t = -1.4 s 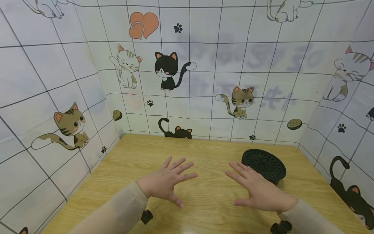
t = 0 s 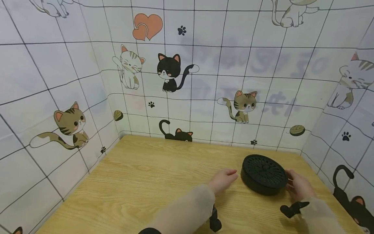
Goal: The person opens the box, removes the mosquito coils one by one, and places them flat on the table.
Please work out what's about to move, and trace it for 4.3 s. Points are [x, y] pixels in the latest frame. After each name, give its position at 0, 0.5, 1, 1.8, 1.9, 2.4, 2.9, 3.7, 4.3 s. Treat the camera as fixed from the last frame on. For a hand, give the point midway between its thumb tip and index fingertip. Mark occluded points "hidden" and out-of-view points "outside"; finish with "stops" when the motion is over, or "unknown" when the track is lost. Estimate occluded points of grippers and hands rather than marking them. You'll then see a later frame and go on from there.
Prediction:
round black mosquito coil box: [264, 177] [265, 176] [258, 177] [233, 174] [229, 174] [215, 173] [207, 174] [205, 179] [205, 179]
black slotted round lid: [265, 170] [265, 170] [259, 171] [233, 168] [230, 168] [216, 166] [208, 168] [206, 172] [206, 172]
left hand: [241, 174] [247, 173] [240, 170] [217, 165] [213, 164] [199, 164] unknown
right hand: [289, 169] [288, 169] [282, 172] [254, 171] [251, 170] [236, 169] [229, 171] [226, 174] [227, 173]

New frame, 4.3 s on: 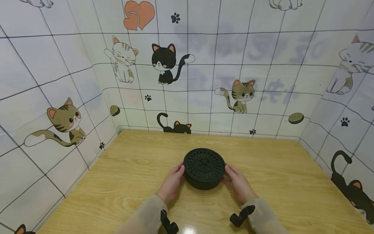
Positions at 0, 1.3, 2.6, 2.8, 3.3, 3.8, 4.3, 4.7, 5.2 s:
black slotted round lid: [205, 164] [205, 164] [184, 155] [172, 152] [159, 156] [155, 161] stops
left hand: [186, 163] [205, 160] [182, 151] [172, 149] [158, 154] [155, 158] [153, 157] [157, 152] [181, 159]

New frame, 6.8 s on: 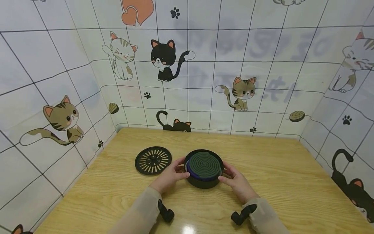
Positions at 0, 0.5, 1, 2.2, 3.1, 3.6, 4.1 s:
right hand: [222, 169] [222, 168] [220, 154] [213, 159] [212, 156] stops

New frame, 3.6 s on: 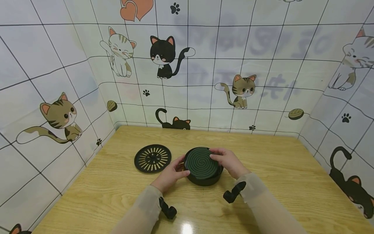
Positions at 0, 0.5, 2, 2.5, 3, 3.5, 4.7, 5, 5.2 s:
green mosquito coil: [202, 162] [202, 162] [213, 149] [228, 141] [229, 146] [228, 150] stops
right hand: [212, 153] [213, 154] [225, 147] [241, 142] [240, 147] [241, 151] stops

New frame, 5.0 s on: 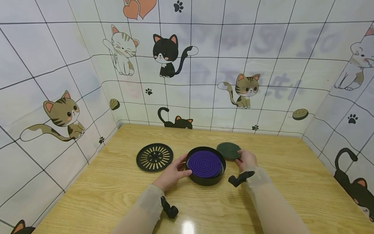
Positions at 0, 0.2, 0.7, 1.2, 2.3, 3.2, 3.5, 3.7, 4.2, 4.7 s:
right hand: [244, 151] [245, 152] [247, 154] [245, 153] [214, 155] [214, 156] [214, 156] [214, 155] [215, 152] [216, 151]

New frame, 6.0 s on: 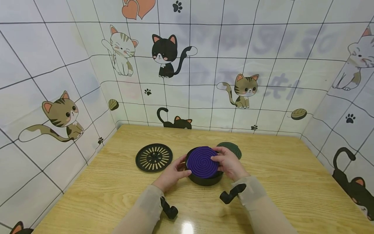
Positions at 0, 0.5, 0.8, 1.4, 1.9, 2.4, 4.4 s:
purple mosquito coil: [203, 162] [205, 160] [207, 157] [222, 149] [238, 146] [252, 149] [256, 155]
right hand: [214, 153] [216, 152] [218, 151] [235, 146] [252, 146] [265, 152] [263, 161]

